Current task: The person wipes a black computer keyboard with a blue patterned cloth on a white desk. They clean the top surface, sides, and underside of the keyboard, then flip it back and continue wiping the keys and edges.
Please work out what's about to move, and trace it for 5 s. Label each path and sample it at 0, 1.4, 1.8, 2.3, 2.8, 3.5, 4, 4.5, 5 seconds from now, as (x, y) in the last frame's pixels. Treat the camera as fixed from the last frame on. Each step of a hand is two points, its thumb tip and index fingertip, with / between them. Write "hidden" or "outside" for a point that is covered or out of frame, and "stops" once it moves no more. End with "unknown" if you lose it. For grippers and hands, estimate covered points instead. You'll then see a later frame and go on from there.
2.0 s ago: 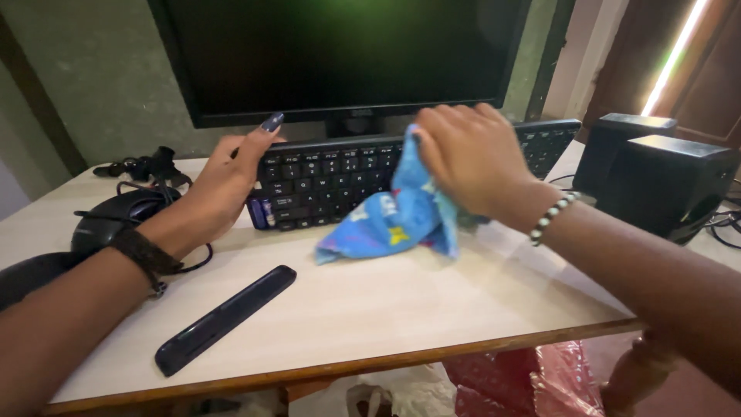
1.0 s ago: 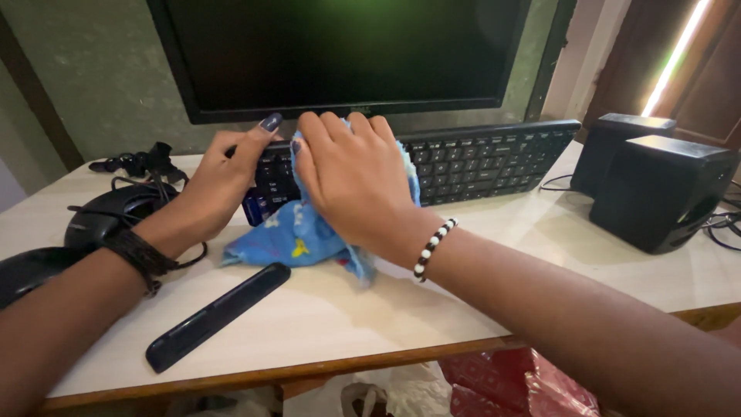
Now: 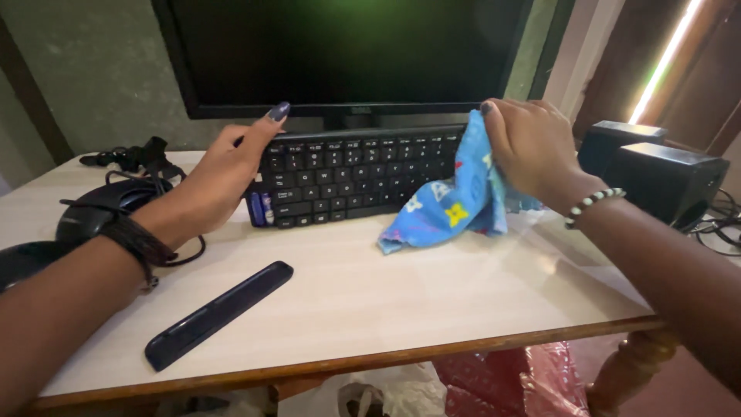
black computer keyboard: (411, 171) (409, 167) (403, 170) (402, 169) (394, 167) (387, 170) (381, 174) (383, 178) (393, 181)
blue patterned cloth: (461, 197) (310, 220) (437, 206) (475, 199) (355, 193) (466, 191) (405, 193) (383, 207) (473, 191)
left hand: (273, 117)/(271, 143) (257, 108)/(290, 152) (254, 106)/(277, 166) (253, 103)/(269, 147) (240, 100)/(269, 157) (249, 106)/(271, 163) (242, 120)/(287, 154) (250, 134)/(280, 163) (262, 145)/(261, 182)
right hand: (491, 108)/(490, 127) (302, 157)/(289, 122) (463, 131)/(454, 122) (510, 117)/(499, 102) (311, 149)/(286, 93) (493, 159)/(483, 104) (389, 172)/(363, 127) (375, 187)/(329, 154) (473, 161)/(474, 145)

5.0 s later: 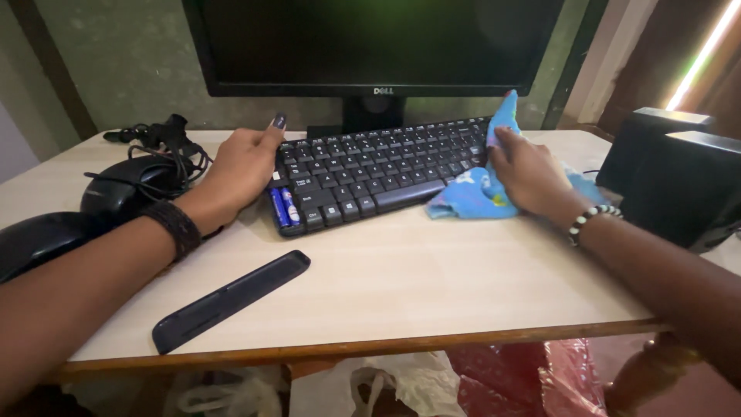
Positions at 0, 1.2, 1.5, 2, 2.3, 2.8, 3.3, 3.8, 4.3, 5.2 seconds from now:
blue patterned cloth: (492, 180) (497, 184) (474, 185) (345, 237) (412, 207) (479, 183) (407, 217) (408, 219) (490, 185) (349, 228)
left hand: (280, 124)/(277, 161) (278, 143)/(276, 167) (280, 145)/(274, 170) (287, 148)/(281, 156) (304, 151)/(287, 159) (334, 211)/(311, 156) (331, 218)/(314, 160) (328, 226)/(317, 160) (333, 224)/(318, 159) (324, 220)/(322, 161)
right hand: (495, 148)/(496, 131) (486, 146)/(493, 180) (493, 168)/(481, 156) (344, 213)/(304, 182) (419, 187)/(384, 159) (488, 170)/(487, 153) (399, 189)/(386, 159) (397, 201)/(364, 157) (498, 158)/(491, 135) (343, 192)/(327, 168)

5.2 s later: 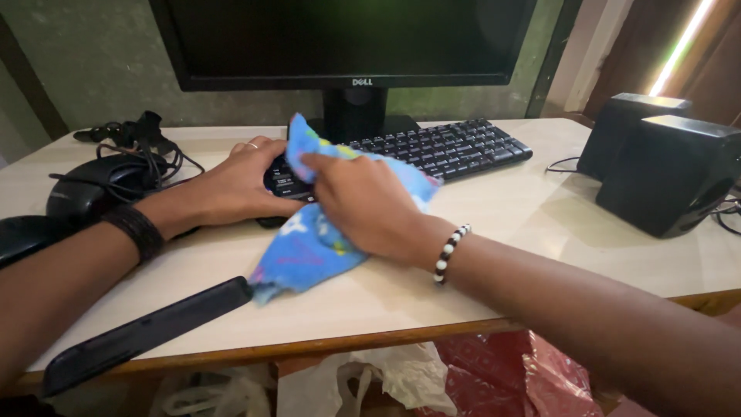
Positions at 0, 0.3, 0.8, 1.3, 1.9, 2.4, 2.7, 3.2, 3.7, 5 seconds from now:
blue patterned cloth: (330, 220) (333, 216) (402, 191) (471, 171) (475, 174) (430, 196) (398, 210) (346, 244) (324, 262) (377, 239)
left hand: (305, 213)/(301, 154) (306, 215)/(300, 185) (308, 219)/(296, 152) (310, 221)/(297, 151) (311, 219)/(297, 153) (310, 217)/(299, 151) (310, 216)/(297, 149) (308, 216)/(296, 148) (305, 212)/(294, 142) (306, 217)/(297, 151)
right hand: (322, 183)/(306, 159) (318, 190)/(281, 168) (399, 165)/(374, 141) (480, 146)/(472, 138) (489, 169)/(491, 167) (447, 179)/(454, 179) (408, 194)/(416, 191) (345, 210)/(355, 199) (307, 206)/(305, 198) (368, 200)/(344, 164)

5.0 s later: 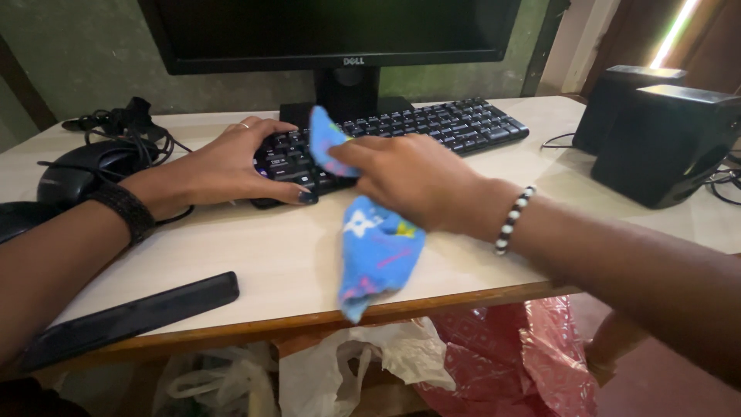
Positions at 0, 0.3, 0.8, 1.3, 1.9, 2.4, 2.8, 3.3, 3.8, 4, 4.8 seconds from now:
blue patterned cloth: (370, 220) (432, 193) (468, 159) (445, 164) (357, 218) (368, 175) (329, 203) (341, 198) (426, 160) (456, 147) (431, 153)
right hand: (361, 181)/(335, 145) (424, 159)/(402, 129) (476, 135)/(472, 116) (451, 128)/(460, 136) (362, 169)/(353, 157) (385, 107)/(374, 87) (335, 160)/(340, 142) (325, 157)/(295, 136) (426, 128)/(416, 106) (460, 119)/(446, 93) (413, 115)/(413, 108)

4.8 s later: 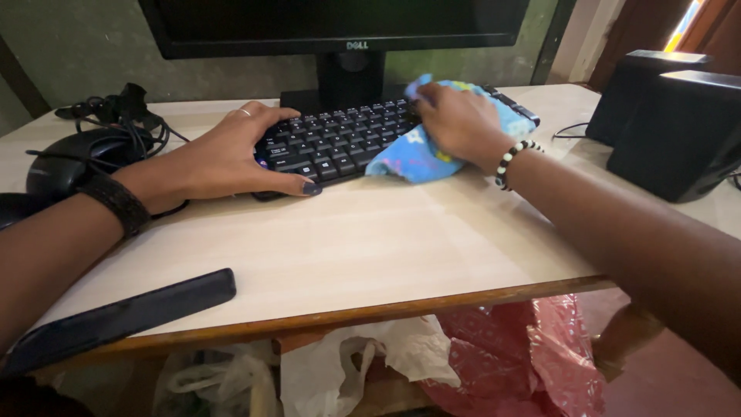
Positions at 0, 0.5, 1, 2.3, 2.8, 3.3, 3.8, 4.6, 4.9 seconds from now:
blue patterned cloth: (438, 141) (366, 173) (390, 164) (482, 150) (426, 176) (350, 226) (342, 204) (421, 143) (421, 143)
left hand: (304, 193)/(291, 120) (300, 192)/(291, 123) (304, 192)/(293, 121) (306, 192)/(296, 119) (305, 194)/(297, 121) (292, 197)/(299, 115) (290, 193)/(299, 134) (292, 194)/(300, 115) (289, 191)/(296, 117)
right hand: (419, 101)/(419, 93) (326, 139)/(316, 113) (348, 123)/(348, 104) (469, 112)/(495, 127) (432, 146)/(434, 148) (341, 187)/(338, 178) (316, 178)/(287, 162) (281, 230)/(246, 207) (282, 269)/(226, 258)

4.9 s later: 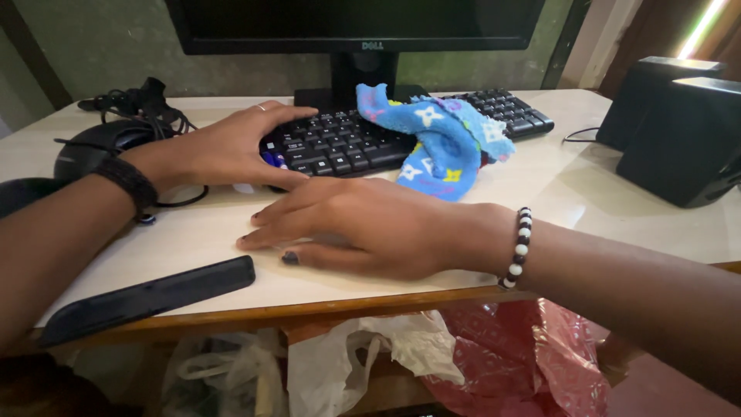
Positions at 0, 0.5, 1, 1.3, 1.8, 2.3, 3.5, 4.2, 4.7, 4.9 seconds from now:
black plastic battery cover: (147, 299) (147, 299) (147, 299) (187, 248) (300, 91) (288, 114) (274, 156) stops
left hand: (301, 185)/(308, 112) (294, 176)/(303, 114) (283, 124)/(310, 119) (286, 119)/(309, 116) (246, 72)/(274, 103) (267, 80)/(267, 91) (265, 123)/(264, 122) (267, 128)/(266, 130) (261, 124)/(267, 132) (262, 122)/(266, 133)
right hand: (296, 258)/(242, 246) (307, 234)/(265, 211) (245, 280)/(207, 249) (258, 243)/(245, 227) (328, 116)/(329, 103) (304, 153)/(294, 102) (296, 193)/(271, 157) (297, 194)/(264, 160) (298, 194)/(264, 177) (296, 193)/(261, 176)

